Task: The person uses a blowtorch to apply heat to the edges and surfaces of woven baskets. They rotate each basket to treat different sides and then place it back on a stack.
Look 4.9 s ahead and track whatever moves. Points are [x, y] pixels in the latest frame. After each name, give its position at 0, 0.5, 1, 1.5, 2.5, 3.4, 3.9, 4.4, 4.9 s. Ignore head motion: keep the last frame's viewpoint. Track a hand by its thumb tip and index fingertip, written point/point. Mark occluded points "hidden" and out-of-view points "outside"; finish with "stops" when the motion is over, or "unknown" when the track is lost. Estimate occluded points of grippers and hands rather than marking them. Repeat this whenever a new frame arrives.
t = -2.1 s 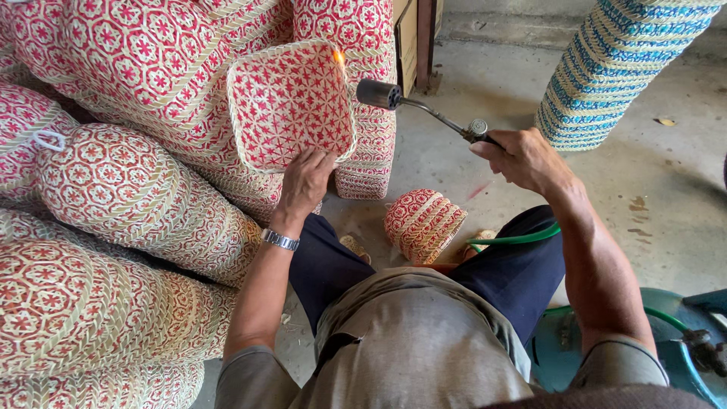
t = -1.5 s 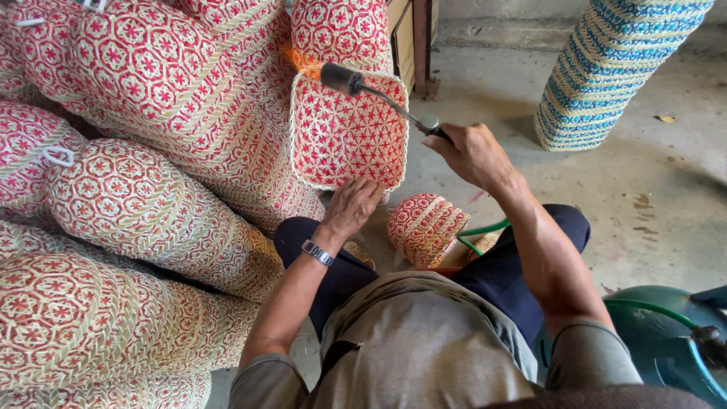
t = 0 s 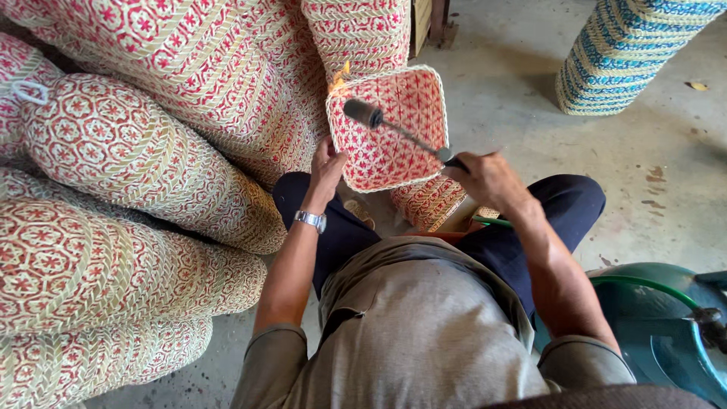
gas blowtorch with green hose: [407, 135] [405, 134] [370, 138] [425, 104] [402, 125] [396, 153] [423, 116] [436, 117] [434, 95]
red patterned woven basket: [387, 128] [352, 106] [359, 114] [356, 119] [310, 87] [285, 88] [298, 100] [314, 93] [339, 112]
left hand: [346, 151]/[342, 145] [337, 161]/[329, 142] [342, 158]/[326, 143] [340, 161]/[321, 141] [314, 147]/[288, 139] [311, 144]/[293, 142] [318, 158]/[298, 148] [295, 141]/[284, 126] [298, 131]/[303, 134]
right hand: [449, 166]/[461, 165] [425, 172]/[442, 173] [413, 171]/[426, 167] [448, 149]/[465, 151] [429, 171]/[448, 174] [432, 187]/[445, 182] [450, 165]/[465, 167] [467, 160]/[480, 167] [461, 139]/[480, 147]

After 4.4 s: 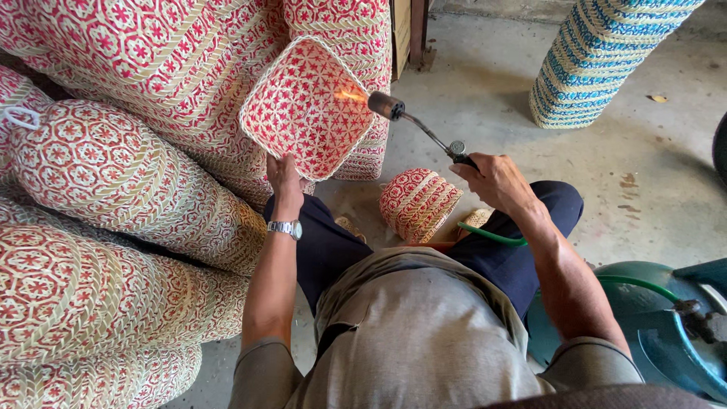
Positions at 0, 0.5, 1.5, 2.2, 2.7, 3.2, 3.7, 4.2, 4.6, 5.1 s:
gas blowtorch with green hose: [424, 127] [421, 106] [443, 148] [491, 75] [506, 85] [453, 103] [384, 152] [495, 80] [495, 79] [496, 88]
red patterned woven basket: [307, 109] [331, 127] [301, 130] [383, 108] [408, 127] [357, 138] [356, 124] [341, 75] outside outside
left hand: [289, 155]/[278, 141] [291, 146]/[297, 148] [256, 133]/[259, 141] [342, 149]/[331, 131] [389, 191]/[345, 150] [366, 195]/[367, 192] [359, 180]/[360, 179] [312, 108]/[313, 115] outside outside
right hand: [455, 167]/[468, 174] [449, 148]/[467, 155] [481, 181]/[494, 203] [474, 138]/[484, 148] [473, 135]/[479, 146] [469, 151]/[471, 159] [425, 181]/[433, 179] [498, 134]/[495, 154] [498, 128]/[494, 150] [498, 128]/[493, 150]

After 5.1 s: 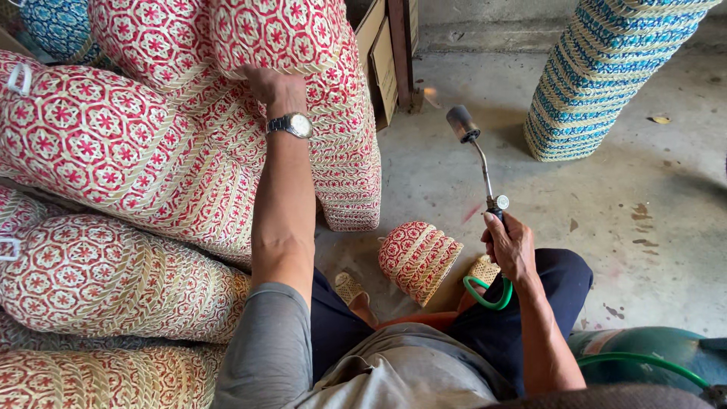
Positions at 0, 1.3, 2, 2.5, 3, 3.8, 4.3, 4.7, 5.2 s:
gas blowtorch with green hose: [484, 168] [492, 169] [420, 72] [473, 123] [507, 158] [516, 158] [509, 157] [481, 168] [464, 182]
red patterned woven basket: [278, 32] [297, 30] [297, 32] [299, 33] hidden hidden hidden hidden hidden
short nested stack of red woven baskets: [419, 261] [419, 261] [419, 261] [419, 261] [419, 261] [419, 261] [412, 234] [400, 235] [400, 233]
left hand: [241, 68]/[258, 75] outside outside [304, 1]/outside unknown
right hand: [489, 214]/[486, 235] [496, 210]/[490, 229] [439, 114]/[443, 130] [481, 165]/[477, 184] [511, 195]/[502, 204] [514, 178]/[507, 190] [493, 189]/[499, 195] [471, 207]/[477, 211] [447, 219]/[453, 222]

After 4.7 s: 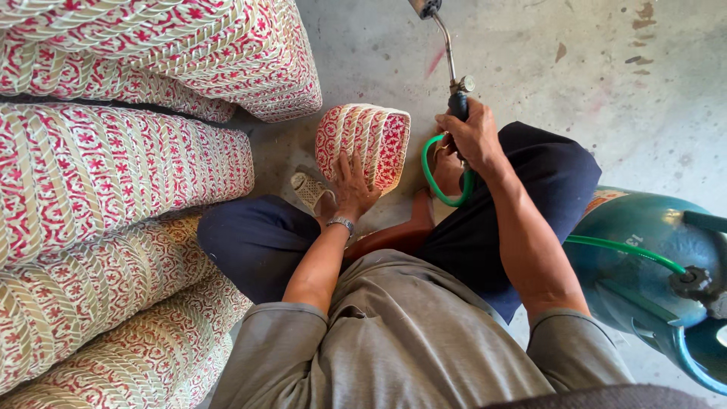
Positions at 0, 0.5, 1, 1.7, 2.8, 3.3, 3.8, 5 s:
gas blowtorch with green hose: [450, 55] [430, 72] [435, 76] [415, 78] [390, 101] [409, 97] [373, 111] [415, 94]
red patterned woven basket: hidden hidden hidden hidden [352, 179] [331, 190] [339, 174] [295, 192]
short nested stack of red woven baskets: [363, 149] [361, 151] [340, 142] [376, 154] [361, 180] [386, 202] stops
left hand: [373, 186]/[355, 152] [360, 182]/[349, 151] [334, 156]/[305, 148] [363, 168]/[357, 158] [373, 191]/[369, 184] [326, 194]/[323, 172] [346, 163]/[350, 148] [271, 198]/[274, 193]
right hand: [439, 116]/[448, 120] [413, 130]/[421, 131] [422, 132]/[431, 132] [398, 146]/[434, 134] [393, 162]/[418, 160] [405, 157]/[424, 159] [366, 187]/[407, 168] [420, 150]/[424, 156]

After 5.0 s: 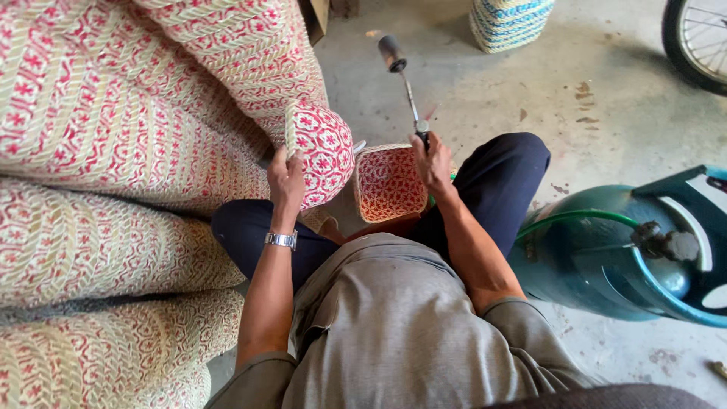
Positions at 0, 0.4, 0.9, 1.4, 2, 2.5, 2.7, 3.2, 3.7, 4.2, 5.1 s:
gas blowtorch with green hose: [410, 97] [377, 97] [353, 111] [352, 120] [350, 136] [349, 146] [353, 133] [358, 124] [362, 127] [349, 145] [320, 132]
red patterned woven basket: [319, 152] [254, 147] [218, 143] [198, 137] [181, 118] [190, 113] [187, 120] [220, 128] [222, 125] [211, 128] [220, 119]
left hand: [302, 150]/[302, 154] [184, 151]/[209, 170] [130, 155]/[157, 160] [123, 174]/[150, 155] [137, 179]/[159, 145] [145, 173]/[163, 142] [124, 170]/[146, 147] [143, 143]/[166, 147] [150, 134]/[176, 155] [149, 148]/[163, 145] [209, 146]/[210, 128]
right hand: [415, 138]/[418, 147] [419, 137]/[428, 149] [399, 148]/[415, 148] [399, 155]/[417, 154] [397, 169]/[412, 164] [392, 173]/[409, 171] [403, 161]/[422, 162] [407, 156]/[424, 164] [403, 160]/[422, 164] [400, 167]/[419, 170] [371, 168]/[392, 164]

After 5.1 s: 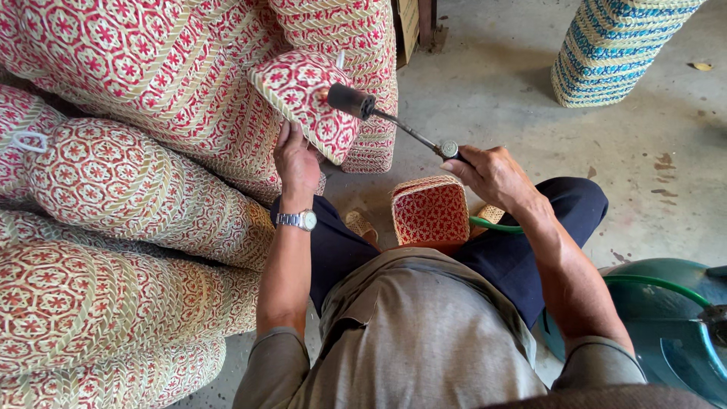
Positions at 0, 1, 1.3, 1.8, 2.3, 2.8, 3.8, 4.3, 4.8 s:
gas blowtorch with green hose: [404, 128] [417, 139] [419, 140] [442, 109] [444, 113] [385, 98] [471, 69] [385, 154] [382, 156]
red patterned woven basket: [309, 105] [293, 93] [282, 92] [320, 106] [293, 88] [344, 108] [418, 178] [372, 119] [313, 119]
left hand: [293, 127]/[297, 111] [239, 131]/[249, 118] [232, 116]/[234, 101] [278, 116]/[281, 104] [321, 141]/[326, 130] [360, 171]/[366, 158] [367, 172]/[366, 185] [342, 166]/[343, 158] [311, 173]/[285, 166]
right hand: [446, 169]/[465, 170] [464, 168]/[480, 182] [471, 170]/[486, 184] [486, 151]/[496, 169] [480, 156]/[495, 163] [429, 139]/[448, 142] [478, 130]/[498, 133] [425, 186]/[436, 180] [414, 192]/[428, 184]

